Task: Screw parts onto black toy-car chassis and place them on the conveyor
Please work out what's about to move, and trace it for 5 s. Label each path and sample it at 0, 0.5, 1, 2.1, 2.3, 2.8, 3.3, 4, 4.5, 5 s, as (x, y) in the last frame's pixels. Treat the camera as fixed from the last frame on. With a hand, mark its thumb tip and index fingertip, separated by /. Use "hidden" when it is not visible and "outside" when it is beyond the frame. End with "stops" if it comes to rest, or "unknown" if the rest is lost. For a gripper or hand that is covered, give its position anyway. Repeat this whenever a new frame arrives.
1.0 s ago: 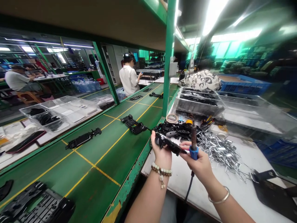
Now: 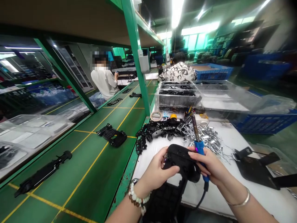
blue-handled soldering iron: (199, 144) (204, 154) (190, 164) (193, 164) (193, 164) (194, 164) (196, 163) (199, 162) (197, 160) (203, 156)
black toy-car chassis: (175, 177) (157, 163) (158, 157) (156, 155) (159, 156) (159, 155) (159, 155) (158, 154) (159, 155) (157, 152)
left hand: (180, 167)/(178, 150) (163, 157)/(160, 141) (164, 154)/(160, 138) (161, 153)/(157, 137) (163, 154)/(159, 137) (163, 156)/(159, 139) (163, 155)/(159, 138) (162, 155)/(158, 139) (163, 156)/(159, 139) (160, 152)/(155, 136)
right hand: (188, 152)/(184, 152) (209, 163)/(204, 160) (200, 176)/(195, 166) unknown

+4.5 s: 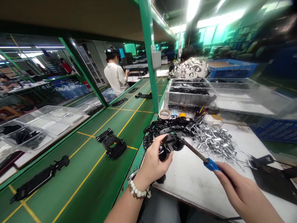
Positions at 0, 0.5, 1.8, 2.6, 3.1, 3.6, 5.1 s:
blue-handled soldering iron: (207, 162) (214, 158) (250, 158) (211, 163) (190, 165) (188, 161) (219, 163)
black toy-car chassis: (167, 152) (166, 148) (154, 161) (156, 155) (158, 153) (159, 158) (172, 166)
left hand: (171, 153)/(168, 136) (169, 149)/(165, 132) (143, 149)/(141, 134) (158, 145)/(150, 133) (162, 149)/(156, 134) (160, 143)/(153, 132) (152, 135)/(147, 131)
right hand: (215, 175)/(211, 166) (220, 172)/(217, 163) (258, 165)/(236, 167) unknown

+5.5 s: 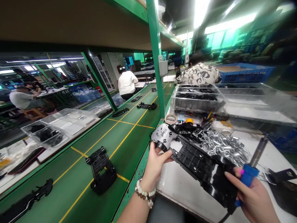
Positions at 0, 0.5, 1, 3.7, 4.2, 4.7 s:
blue-handled soldering iron: (251, 167) (219, 176) (194, 183) (224, 143) (222, 173) (216, 177)
black toy-car chassis: (193, 161) (183, 150) (162, 141) (95, 171) stops
black toy-car chassis: (101, 170) (101, 170) (101, 170) hidden (119, 155) (147, 163)
thin bent silver part: hidden hidden hidden hidden (205, 173) (193, 171)
left hand: (172, 149)/(163, 139) (170, 149)/(159, 143) (164, 148)/(149, 142) unknown

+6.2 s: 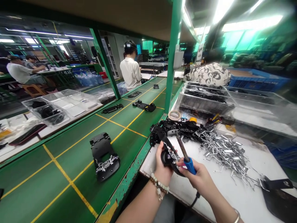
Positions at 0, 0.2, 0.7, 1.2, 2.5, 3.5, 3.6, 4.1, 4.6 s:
blue-handled soldering iron: (187, 159) (186, 158) (177, 129) (181, 136) (191, 157) (195, 158) (194, 158) (195, 156) (222, 154)
black toy-car chassis: (168, 152) (165, 149) (133, 152) (131, 154) (158, 148) (162, 148) (162, 148) (164, 148) (183, 152)
thin bent silver part: (171, 149) (166, 153) (129, 158) (127, 158) hidden hidden hidden hidden hidden
small black plastic part: hidden hidden (170, 134) (176, 143) (179, 164) hidden hidden hidden hidden
left hand: (163, 141)/(169, 146) (159, 141)/(169, 142) (122, 149)/(134, 139) (120, 150)/(131, 141) (150, 137)/(160, 138) (152, 136)/(161, 141) (152, 136)/(162, 141) (154, 136)/(164, 141) (166, 141)/(175, 147)
right hand: (179, 166)/(177, 166) (176, 166)/(174, 165) (173, 131)/(175, 132) (180, 141)/(181, 141) (181, 167)/(177, 161) (185, 165)/(180, 161) (185, 166)/(180, 161) (186, 164)/(181, 159) (201, 157)/(200, 152)

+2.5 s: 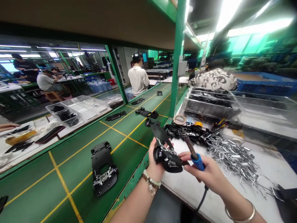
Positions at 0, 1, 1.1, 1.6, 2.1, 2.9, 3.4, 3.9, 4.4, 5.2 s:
blue-handled soldering iron: (195, 157) (199, 158) (198, 157) (199, 156) (225, 154) (220, 145) (227, 147) (215, 164) (210, 162) (207, 159)
black toy-car chassis: (164, 147) (167, 148) (168, 148) (169, 148) (187, 152) (192, 174) (192, 172) (178, 143) (179, 144) (177, 142)
left hand: (156, 137)/(166, 139) (158, 137)/(167, 141) (158, 137)/(167, 141) (160, 137)/(169, 141) (171, 141)/(180, 147) (197, 166)/(192, 147) (196, 160)/(190, 146) (181, 144)/(179, 129) (183, 146)/(183, 130) (179, 143)/(177, 128)
right hand: (186, 165)/(182, 160) (190, 164)/(185, 160) (190, 164)/(185, 160) (191, 163)/(185, 159) (205, 157)/(204, 153) (207, 149)/(203, 150) (209, 148)/(207, 153) (222, 176)/(218, 167) (216, 173)/(212, 166) (213, 172)/(212, 160)

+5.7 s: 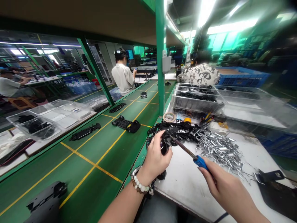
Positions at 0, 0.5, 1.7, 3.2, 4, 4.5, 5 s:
blue-handled soldering iron: (196, 159) (199, 158) (201, 156) (212, 159) (197, 160) (188, 163) (187, 162)
black toy-car chassis: (166, 146) (166, 146) (167, 147) (163, 149) (165, 146) (161, 154) (162, 157)
left hand: (169, 147)/(166, 131) (170, 147)/(167, 130) (171, 147)/(167, 131) (167, 142)/(164, 128) (170, 142)/(167, 128) (162, 136)/(157, 128) (164, 137)/(159, 129)
right hand: (202, 171)/(199, 160) (205, 170)/(203, 160) (205, 168)/(204, 157) (219, 170)/(215, 159) (202, 172)/(202, 160) (194, 175)/(193, 163) (192, 173)/(191, 163)

